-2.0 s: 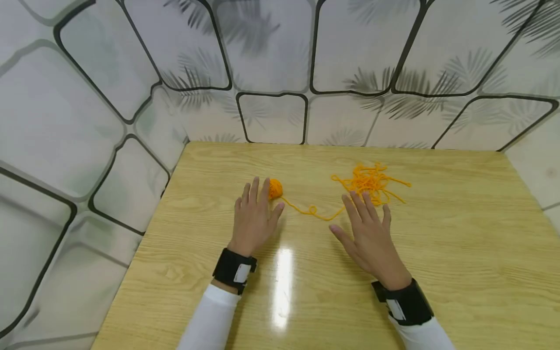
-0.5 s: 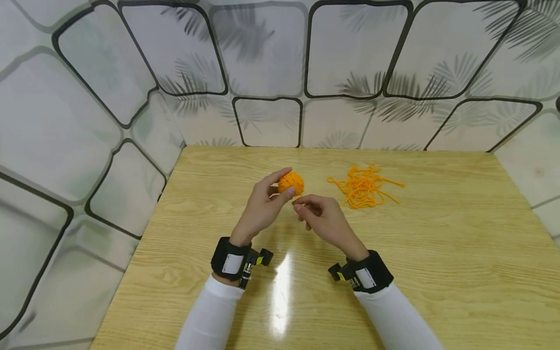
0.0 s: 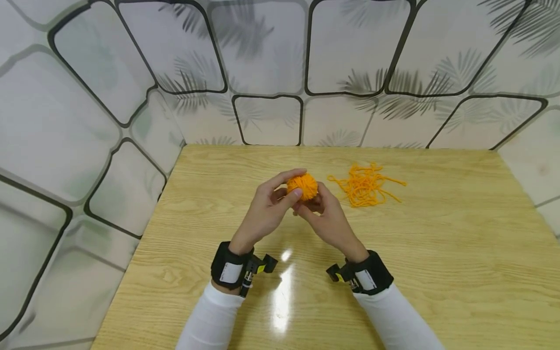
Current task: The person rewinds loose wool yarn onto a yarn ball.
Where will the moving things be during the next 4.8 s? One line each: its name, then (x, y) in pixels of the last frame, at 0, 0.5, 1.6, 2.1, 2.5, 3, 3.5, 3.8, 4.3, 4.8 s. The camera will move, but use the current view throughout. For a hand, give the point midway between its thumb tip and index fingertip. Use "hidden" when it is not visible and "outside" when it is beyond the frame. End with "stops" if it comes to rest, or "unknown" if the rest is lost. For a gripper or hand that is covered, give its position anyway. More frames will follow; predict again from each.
orange yarn ball: (303, 187) (298, 179) (316, 221) (309, 202) (306, 191) (294, 186) (300, 200) (300, 203) (316, 226) (315, 212)
left hand: (303, 182) (299, 174) (319, 217) (309, 201) (304, 188) (297, 184) (305, 197) (305, 202) (320, 224) (313, 211)
right hand: (296, 197) (296, 207) (328, 192) (316, 198) (304, 209) (306, 219) (332, 206) (341, 196) (339, 172) (317, 191)

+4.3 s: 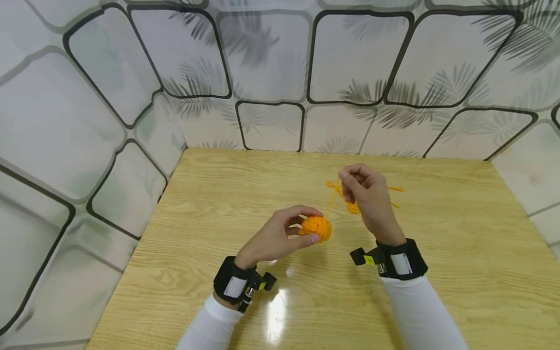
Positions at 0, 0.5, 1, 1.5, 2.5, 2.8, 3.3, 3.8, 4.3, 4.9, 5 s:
orange yarn ball: (317, 228) (316, 215) (295, 194) (288, 194) (302, 213) (312, 225) (316, 222) (300, 194) (291, 191) (297, 208) (301, 212)
loose orange yarn: (357, 196) (364, 192) (361, 194) (355, 202) (343, 225) (346, 225) (345, 231) (355, 222) (326, 237) (332, 243) (332, 243)
left hand: (321, 227) (314, 213) (293, 192) (288, 191) (307, 212) (317, 224) (315, 222) (299, 194) (294, 191) (303, 208) (308, 212)
right hand: (340, 176) (317, 195) (304, 219) (305, 226) (343, 195) (345, 184) (321, 194) (307, 218) (312, 225) (339, 199) (340, 194)

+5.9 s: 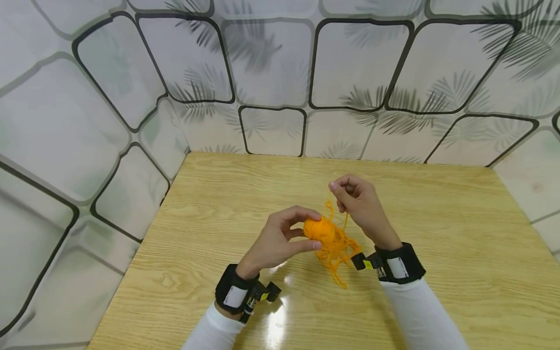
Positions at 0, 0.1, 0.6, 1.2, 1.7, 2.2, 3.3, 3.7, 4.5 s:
orange yarn ball: (319, 230) (317, 225) (306, 208) (298, 202) (297, 211) (307, 226) (294, 196) (291, 200) (319, 234)
loose orange yarn: (335, 249) (334, 249) (330, 251) (326, 252) (330, 244) (333, 245) (327, 251) (323, 255) (337, 246)
left hand: (320, 231) (317, 226) (305, 210) (301, 202) (306, 211) (314, 229) (292, 196) (294, 198) (320, 232)
right hand: (330, 189) (327, 193) (312, 216) (311, 227) (329, 216) (341, 191) (307, 223) (305, 234) (334, 193)

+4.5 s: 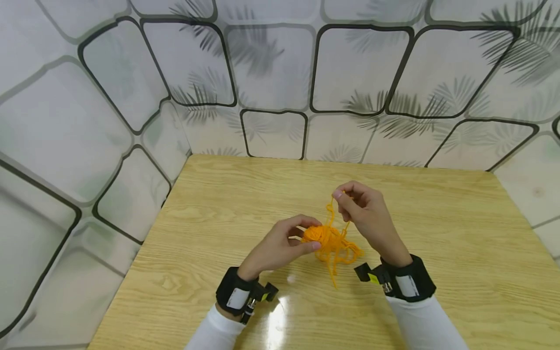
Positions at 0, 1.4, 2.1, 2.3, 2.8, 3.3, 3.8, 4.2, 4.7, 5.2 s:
orange yarn ball: (319, 237) (286, 198) (286, 206) (291, 210) (301, 221) (299, 221) (308, 233) (319, 251) (327, 259) (322, 245)
loose orange yarn: (338, 249) (324, 256) (322, 250) (323, 249) (331, 246) (332, 247) (333, 248) (337, 247) (339, 244) (342, 251)
left hand: (321, 235) (283, 197) (287, 204) (293, 209) (304, 220) (302, 222) (311, 235) (321, 252) (326, 259) (316, 243)
right hand: (335, 196) (306, 233) (310, 244) (316, 237) (326, 220) (333, 213) (340, 196) (340, 187) (332, 192) (327, 202)

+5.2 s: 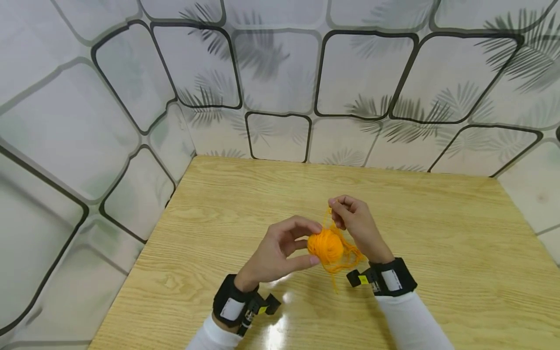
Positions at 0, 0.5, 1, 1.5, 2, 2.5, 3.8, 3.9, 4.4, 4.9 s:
orange yarn ball: (326, 246) (310, 224) (291, 201) (285, 194) (285, 200) (289, 213) (313, 257) (315, 258) (317, 260) (304, 227)
loose orange yarn: (345, 254) (335, 251) (331, 252) (327, 252) (326, 252) (326, 252) (337, 250) (337, 249) (339, 250) (334, 252)
left hand: (319, 244) (304, 225) (286, 203) (282, 198) (283, 201) (292, 214) (316, 255) (316, 257) (315, 256) (299, 225)
right hand: (330, 204) (327, 211) (323, 225) (322, 236) (324, 241) (326, 239) (343, 197) (342, 196) (336, 198) (322, 218)

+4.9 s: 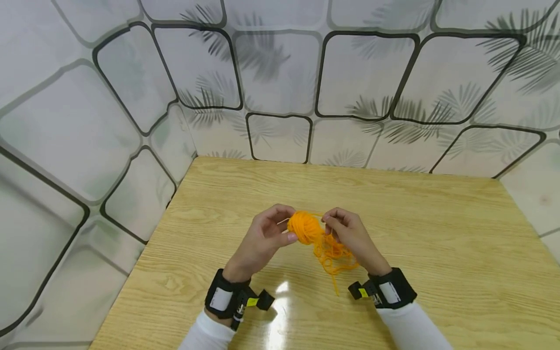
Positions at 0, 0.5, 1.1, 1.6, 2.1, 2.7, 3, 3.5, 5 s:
orange yarn ball: (304, 227) (283, 203) (287, 207) (289, 215) (304, 236) (322, 261) (321, 250) (301, 213) (296, 217)
loose orange yarn: (335, 254) (326, 259) (324, 262) (331, 261) (337, 262) (344, 260) (343, 263) (337, 264) (333, 275)
left hand: (299, 226) (278, 201) (284, 206) (290, 215) (307, 235) (321, 255) (315, 239) (292, 206) (296, 213)
right hand: (323, 219) (312, 246) (313, 245) (326, 228) (342, 197) (331, 196) (326, 205) (317, 229) (316, 248)

